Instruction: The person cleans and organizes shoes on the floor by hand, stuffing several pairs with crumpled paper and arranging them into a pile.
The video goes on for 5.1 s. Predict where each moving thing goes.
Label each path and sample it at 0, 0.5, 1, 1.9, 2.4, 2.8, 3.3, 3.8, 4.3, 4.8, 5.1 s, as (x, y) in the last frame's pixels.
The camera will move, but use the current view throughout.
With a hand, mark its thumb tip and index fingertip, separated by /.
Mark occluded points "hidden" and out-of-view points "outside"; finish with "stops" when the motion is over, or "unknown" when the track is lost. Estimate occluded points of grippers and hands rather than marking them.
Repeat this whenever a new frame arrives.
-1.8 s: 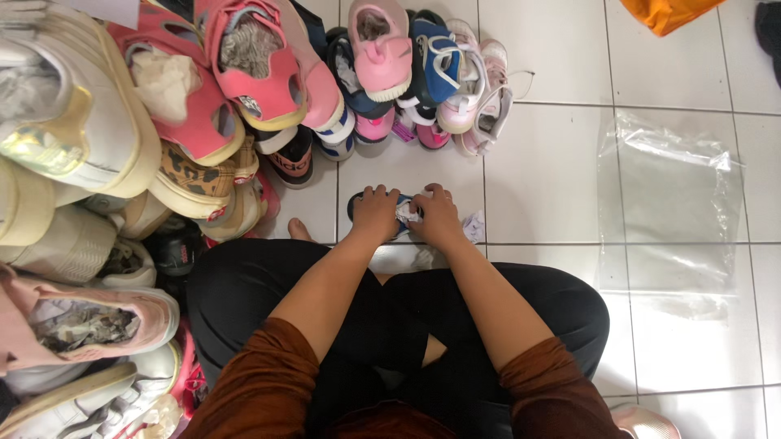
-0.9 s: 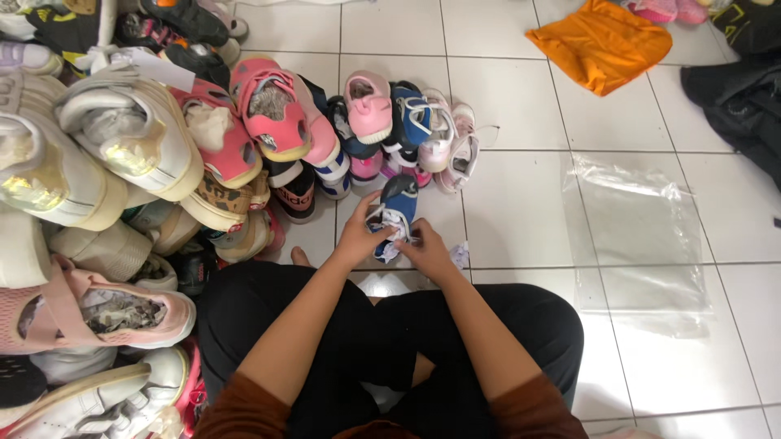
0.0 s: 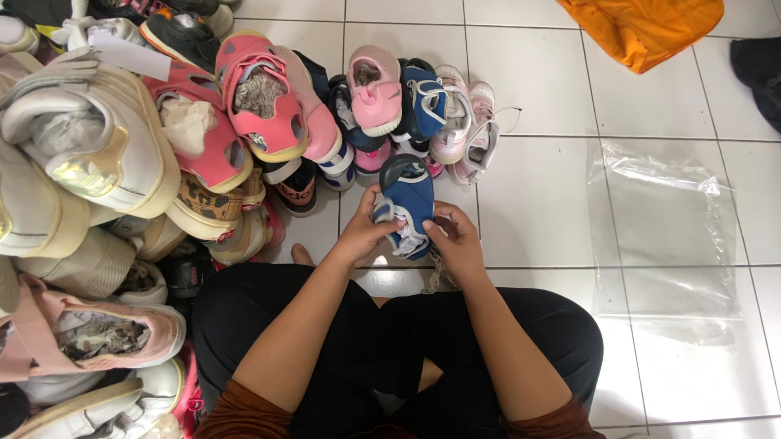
small blue shoe with white-trimmed strap: (406, 209) (406, 211) (412, 216) (418, 234) (415, 235) (425, 228) (431, 229) (430, 230) (426, 233) (420, 227) (419, 227)
left hand: (404, 223)/(391, 186) (403, 221)/(389, 189) (406, 219)/(399, 195) (408, 244)/(412, 211) (408, 237)/(411, 208) (424, 239)/(416, 212) (424, 255)/(422, 206) (430, 236)/(422, 212) (420, 247)/(418, 214) (402, 228)/(413, 212) (414, 222)/(410, 207)
right hand: (427, 221)/(430, 217) (421, 226)/(426, 223) (424, 233)/(454, 186) (417, 231)/(432, 210) (414, 225)/(431, 207) (432, 211)/(446, 200) (439, 207)/(451, 209) (442, 204)/(450, 201) (432, 206)/(463, 203) (415, 231)/(440, 201) (416, 215)/(434, 202)

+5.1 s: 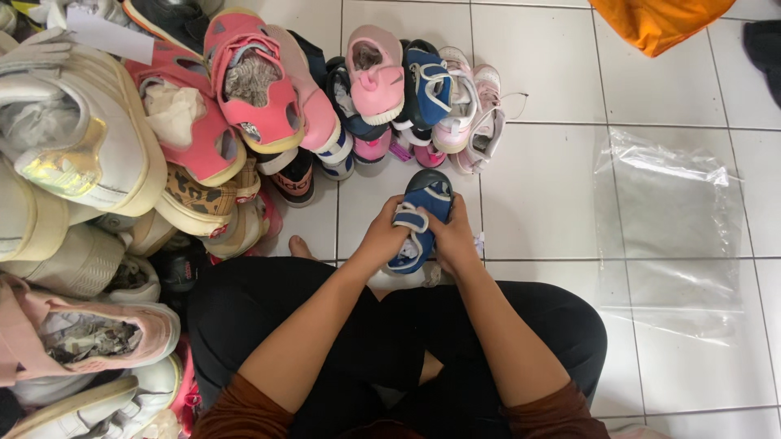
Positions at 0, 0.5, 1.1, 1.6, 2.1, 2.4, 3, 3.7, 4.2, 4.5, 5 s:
small blue shoe with white-trimmed strap: (420, 219) (434, 216) (435, 210) (442, 208) (445, 204) (443, 205) (440, 211) (433, 222) (411, 192) (430, 169) (418, 67)
left hand: (414, 215)/(410, 198) (421, 232)/(415, 194) (413, 215)/(414, 204) (417, 219)/(424, 208) (439, 240)/(433, 210) (431, 231)/(431, 207) (433, 245)/(430, 220) (439, 226)/(427, 229) (416, 204)/(410, 192) (414, 199)/(409, 175) (430, 206)/(431, 185)
right hand: (416, 207)/(435, 193) (434, 194)/(448, 193) (422, 198)/(455, 187) (434, 193)/(464, 184) (445, 185)/(463, 183) (445, 188)/(460, 186) (440, 201)/(448, 206) (445, 197)/(447, 195) (427, 221)/(447, 178) (448, 206)/(464, 177) (439, 81)/(449, 70)

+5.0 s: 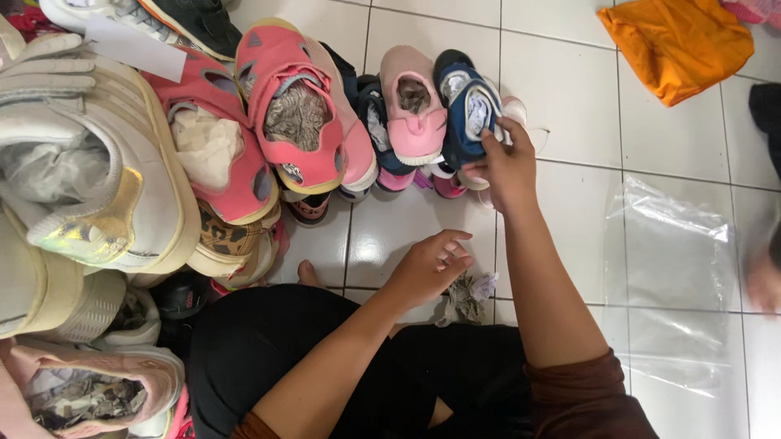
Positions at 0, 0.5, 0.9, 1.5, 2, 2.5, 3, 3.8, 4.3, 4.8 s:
white perforated lace-up sneaker: hidden hidden hidden outside outside outside outside (436, 293) (391, 264) (378, 254)
white perforated lace-up sneaker: hidden hidden hidden outside outside outside outside outside (431, 281) (426, 280)
left hand: (468, 262)/(469, 237) (458, 266)/(456, 243) (446, 296)/(453, 279) outside outside outside outside (428, 316)/(412, 299) (389, 296)/(379, 290) (380, 292)/(363, 276)
right hand: (489, 129)/(498, 117) (609, 284)/(618, 262) outside outside outside outside outside outside (456, 282)/(457, 256) (452, 283)/(460, 257)

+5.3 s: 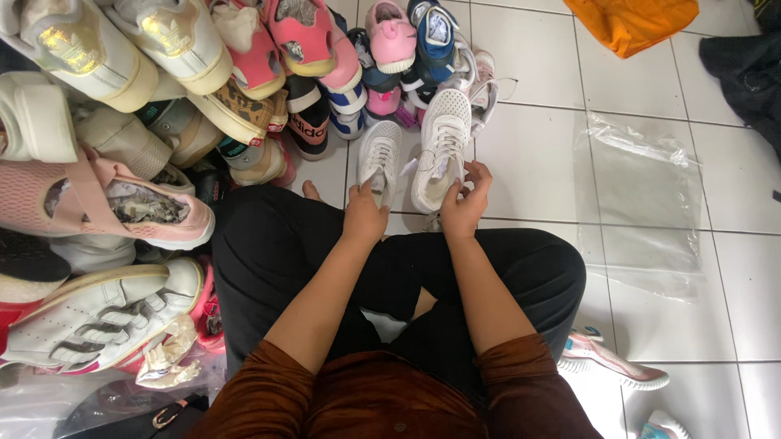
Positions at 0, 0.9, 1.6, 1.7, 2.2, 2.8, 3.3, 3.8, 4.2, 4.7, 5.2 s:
white perforated lace-up sneaker: (378, 165) (390, 136) (380, 173) (376, 180) (370, 169) (366, 165) stops
white perforated lace-up sneaker: (441, 150) (422, 184) (415, 188) (413, 187) (410, 185) (405, 173) stops
wad of crumpled paper: (427, 223) (427, 223) (427, 223) (427, 223) (427, 223) (427, 223) (423, 212) (456, 192) (423, 220) (373, 170) (414, 192)
left hand: (385, 205)/(367, 183) (387, 194)/(375, 166) (380, 202)/(367, 186) (378, 204)/(364, 194) (398, 208)/(385, 191) (390, 206)/(391, 197) (396, 215)/(395, 204) (400, 218)/(399, 193) (409, 190)/(399, 188) (403, 165)/(381, 140) (432, 197)/(425, 156)
right hand: (460, 183)/(474, 163) (443, 189)/(449, 175) (438, 196)/(435, 181) (433, 196)/(433, 182) (427, 190)/(427, 180) (433, 219)/(454, 180) (430, 209)/(430, 202) (438, 201)/(453, 189) (391, 224)/(401, 222) (465, 175)/(461, 141) (426, 164)/(418, 161)

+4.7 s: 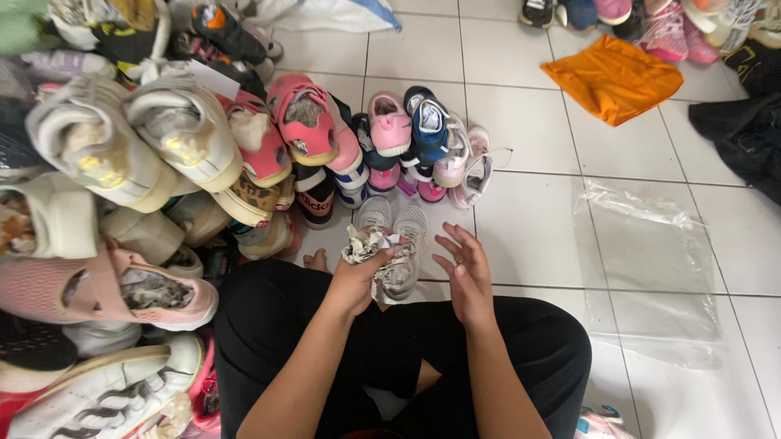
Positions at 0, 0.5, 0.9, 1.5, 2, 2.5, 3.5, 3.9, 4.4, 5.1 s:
white perforated lace-up sneaker: (372, 219) (372, 219) (372, 219) (372, 219) (372, 219) (375, 232) (374, 238) (373, 237) (401, 261) (385, 265)
white perforated lace-up sneaker: (405, 246) (405, 246) (405, 246) (405, 246) (405, 246) (405, 246) (425, 248) (424, 246) (436, 248) (436, 249)
wad of crumpled paper: (372, 252) (410, 202) (401, 201) (435, 220) (470, 238) (458, 200) (435, 265) (435, 264) (452, 257) (434, 267)
left hand: (401, 249)/(381, 222) (429, 279)/(423, 237) (410, 259)/(406, 247) (410, 274)/(405, 258) (416, 257)/(407, 235) (374, 231)/(368, 218) (364, 262)/(363, 252) (367, 256)/(368, 245) (379, 238)/(372, 245) (391, 259)/(382, 261)
right hand: (458, 264)/(455, 227) (425, 244)/(418, 238) (422, 249)/(400, 240) (425, 251)/(425, 241) (458, 239)/(477, 246) (489, 230)/(484, 235) (441, 269)/(453, 268) (438, 263)/(453, 261) (454, 252)/(474, 247) (429, 255)/(446, 246)

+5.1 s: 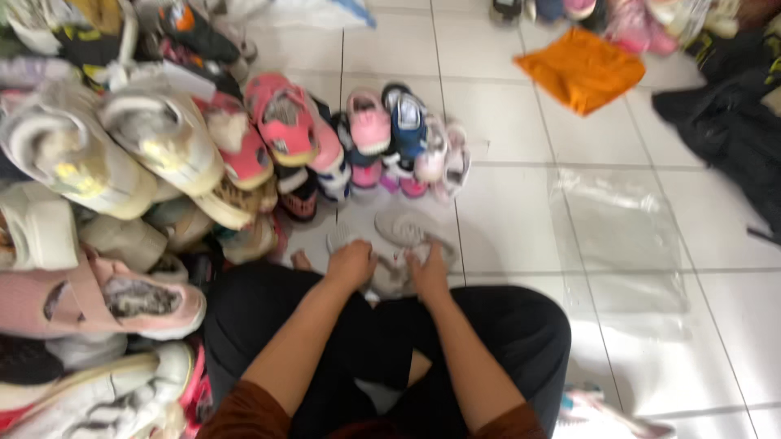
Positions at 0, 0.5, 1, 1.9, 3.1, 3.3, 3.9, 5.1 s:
white perforated lace-up sneaker: (370, 261) (356, 263) (365, 256) (355, 274) (368, 253) (367, 248) (384, 236) (386, 229)
wad of crumpled paper: (415, 257) (388, 271) (389, 273) (383, 286) (392, 285) (390, 282) (379, 284) (369, 292)
left hand: (375, 255)/(366, 258) (375, 259)/(369, 262) (385, 267)/(378, 272) (375, 271)/(370, 273) (380, 266)/(379, 269) (379, 266)/(378, 270) (375, 252)/(376, 262) (371, 246)/(366, 233)
right hand: (412, 248)/(427, 238) (394, 285)/(390, 268) (396, 289)/(401, 269) (390, 296)/(383, 281) (399, 287)/(404, 277) (395, 285)/(412, 267) (387, 268)/(396, 256) (374, 274)/(396, 253)

